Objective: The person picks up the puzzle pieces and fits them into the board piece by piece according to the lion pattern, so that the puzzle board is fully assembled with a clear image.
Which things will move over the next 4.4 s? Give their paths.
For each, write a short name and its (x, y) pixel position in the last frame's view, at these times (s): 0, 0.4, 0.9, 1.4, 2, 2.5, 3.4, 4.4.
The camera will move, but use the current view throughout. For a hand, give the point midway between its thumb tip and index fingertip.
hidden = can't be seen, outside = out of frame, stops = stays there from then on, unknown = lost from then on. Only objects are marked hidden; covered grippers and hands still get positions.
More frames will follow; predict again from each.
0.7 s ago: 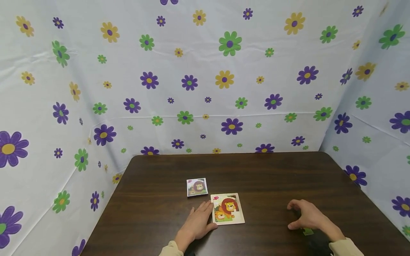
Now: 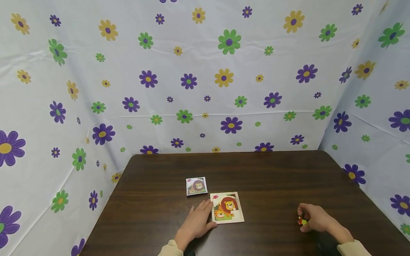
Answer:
green and orange lion puzzle piece: (302, 222) (300, 217) (282, 202) (259, 199) (239, 204) (236, 205) (235, 214) (234, 214)
right hand: (302, 225) (300, 219) (281, 202) (259, 202) (238, 206) (235, 208) (237, 212) (236, 213)

